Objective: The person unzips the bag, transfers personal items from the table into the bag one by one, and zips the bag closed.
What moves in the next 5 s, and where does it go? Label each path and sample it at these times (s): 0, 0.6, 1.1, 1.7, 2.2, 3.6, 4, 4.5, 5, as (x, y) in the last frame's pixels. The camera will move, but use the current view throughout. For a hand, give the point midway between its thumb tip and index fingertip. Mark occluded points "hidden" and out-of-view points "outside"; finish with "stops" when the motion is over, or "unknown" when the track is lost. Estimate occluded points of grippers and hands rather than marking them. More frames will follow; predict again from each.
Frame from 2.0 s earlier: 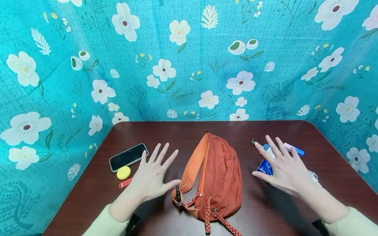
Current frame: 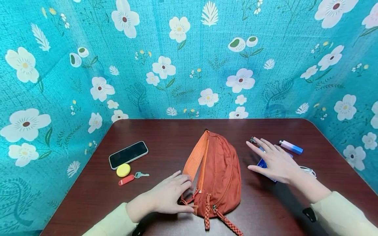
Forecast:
orange waist bag: (217, 174) (216, 173) (217, 170) (217, 167) stops
left hand: (195, 202) (190, 203) (193, 196) (194, 186) (196, 183) (196, 182) (198, 183) stops
right hand: (251, 155) (245, 156) (241, 156) (233, 155) (220, 158) (202, 172) (202, 175) stops

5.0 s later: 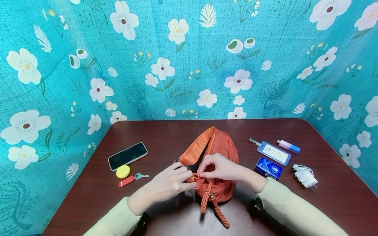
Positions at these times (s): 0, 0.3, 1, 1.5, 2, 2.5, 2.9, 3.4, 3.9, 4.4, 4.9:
left hand: (199, 185) (199, 186) (198, 184) (199, 183) (200, 185) (198, 183) (198, 183) (194, 183) (194, 185) (203, 173) (210, 170)
right hand: (202, 176) (202, 177) (202, 173) (207, 176) (208, 175) (206, 176) (207, 172) (213, 164) (216, 159) (215, 160) (214, 161)

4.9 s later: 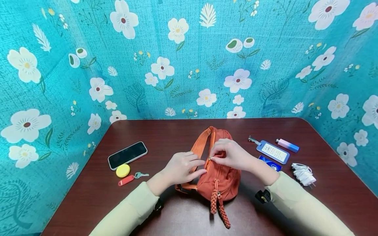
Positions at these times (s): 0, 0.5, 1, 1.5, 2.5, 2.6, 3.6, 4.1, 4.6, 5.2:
orange waist bag: (220, 166) (220, 166) (219, 167) (220, 167) (222, 168) (222, 168) (219, 166) (219, 166) (216, 167) (213, 169)
left hand: (209, 168) (209, 169) (208, 172) (208, 173) (208, 175) (208, 175) (207, 173) (213, 154) (208, 153) (207, 153)
right hand: (214, 160) (214, 162) (216, 154) (220, 143) (224, 130) (224, 131) (222, 125) (221, 125) (220, 127) (216, 140)

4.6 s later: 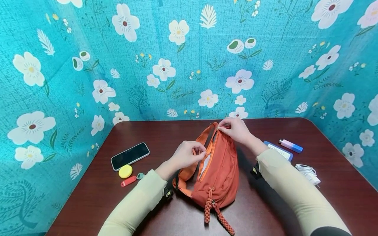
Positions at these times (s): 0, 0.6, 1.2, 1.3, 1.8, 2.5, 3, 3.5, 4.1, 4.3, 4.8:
orange waist bag: (217, 168) (214, 170) (215, 171) (215, 171) (216, 172) (217, 173) (215, 172) (213, 167) (212, 164) stops
left hand: (209, 154) (209, 154) (209, 155) (209, 155) (209, 156) (212, 157) (204, 156) (197, 150) (201, 149) (203, 150) (204, 149)
right hand: (221, 128) (218, 141) (217, 147) (219, 148) (221, 152) (221, 152) (228, 153) (236, 154) (237, 154) (235, 152) (229, 153)

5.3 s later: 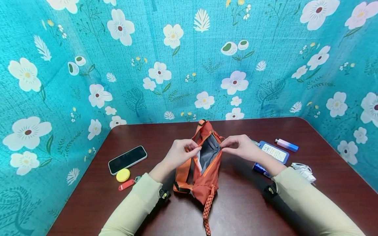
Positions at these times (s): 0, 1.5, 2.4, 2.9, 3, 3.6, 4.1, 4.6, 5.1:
blue tissue pack: (264, 169) (264, 169) (267, 166) (261, 153) (259, 151) (246, 141) (230, 137) (221, 139) (218, 143)
right hand: (224, 149) (271, 165) (269, 166) (264, 154) (262, 152) (250, 141) (234, 137) (224, 139) (220, 143)

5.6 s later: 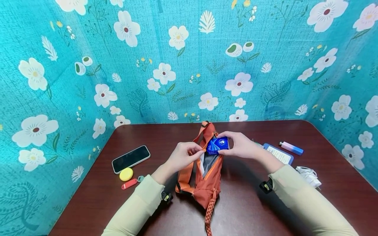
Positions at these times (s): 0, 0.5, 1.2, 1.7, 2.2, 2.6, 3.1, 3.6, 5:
blue tissue pack: (218, 146) (216, 146) (213, 147) (211, 148) stops
right hand: (221, 145) (219, 145) (221, 146) (216, 148) (218, 148) (236, 149) (263, 149) (270, 150) (270, 150)

